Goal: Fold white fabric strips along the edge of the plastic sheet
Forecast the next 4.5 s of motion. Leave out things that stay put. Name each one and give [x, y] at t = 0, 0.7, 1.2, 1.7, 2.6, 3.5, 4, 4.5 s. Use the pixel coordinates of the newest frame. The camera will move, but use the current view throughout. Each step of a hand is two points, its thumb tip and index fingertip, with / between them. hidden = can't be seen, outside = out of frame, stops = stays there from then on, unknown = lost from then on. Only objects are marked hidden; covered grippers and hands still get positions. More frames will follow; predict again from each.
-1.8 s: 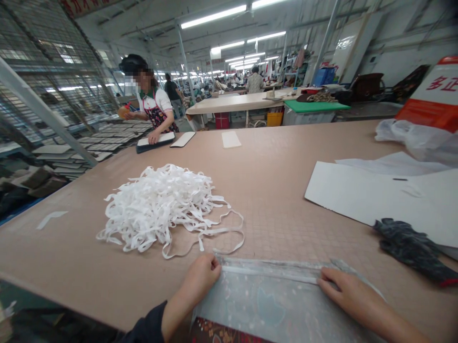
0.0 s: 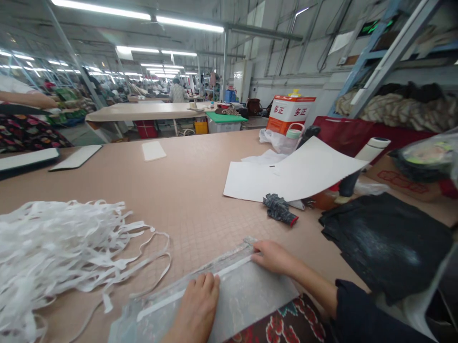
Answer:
floral sheet with grey backing: [230, 297] [235, 292] [217, 301] [225, 294] [256, 286] [259, 287] [259, 288] [251, 291]
white fabric strip: [223, 272] [223, 271] [206, 280] [214, 276] [215, 273] [216, 273] [216, 274] [208, 280]
left hand: [206, 294]/[220, 278] [205, 294]/[218, 277] [177, 313]/[196, 293] [175, 301]/[183, 305] [259, 252]/[259, 253] [257, 255]/[262, 251] [257, 255]/[261, 251] [248, 261]/[252, 260]
right hand: [254, 257]/[256, 258] [266, 249]/[267, 252] [250, 280]/[240, 277] [273, 255]/[270, 257] [269, 250]/[262, 238] [264, 244]/[261, 243] [262, 238]/[259, 238] [262, 258]/[253, 258]

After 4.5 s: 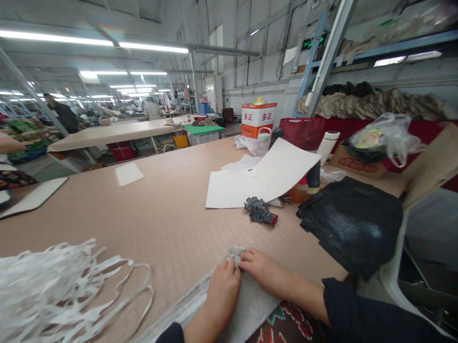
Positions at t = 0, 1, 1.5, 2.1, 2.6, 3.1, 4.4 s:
floral sheet with grey backing: [240, 307] outside [197, 337] [195, 342] [195, 342] [198, 337] [202, 329]
left hand: [234, 274]/[239, 272] outside outside outside outside outside outside
right hand: [247, 268]/[238, 269] [196, 323]/[190, 334] outside outside outside outside outside

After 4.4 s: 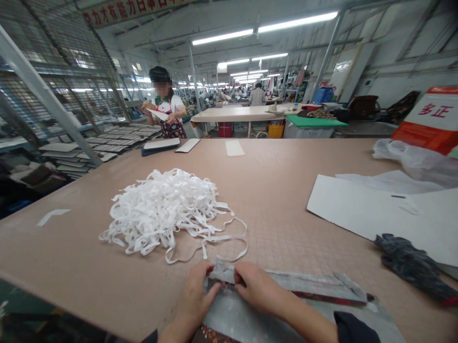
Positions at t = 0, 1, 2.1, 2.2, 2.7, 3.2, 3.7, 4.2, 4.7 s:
floral sheet with grey backing: [301, 305] [273, 316] [266, 315] [270, 313] outside outside outside outside outside
left hand: [217, 282]/[215, 268] [219, 285]/[225, 273] [221, 277]/[227, 275] [224, 275]/[229, 272] outside outside outside outside outside
right hand: [241, 283]/[235, 283] [225, 265]/[222, 267] [270, 279]/[265, 281] [282, 284]/[277, 283] outside outside/[334, 330] outside outside outside

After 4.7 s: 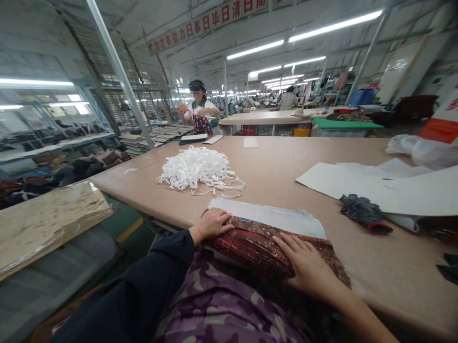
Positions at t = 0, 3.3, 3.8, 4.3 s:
floral sheet with grey backing: [261, 245] [248, 239] stops

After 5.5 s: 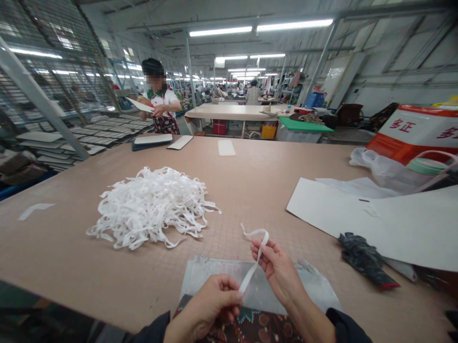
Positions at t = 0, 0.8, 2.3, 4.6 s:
left hand: [246, 296]/[243, 293] [202, 267]/[204, 265] [210, 273]/[226, 266] unknown
right hand: [261, 245]/[261, 241] [298, 275]/[296, 275] [300, 274]/[293, 269] [329, 279]/[318, 277]

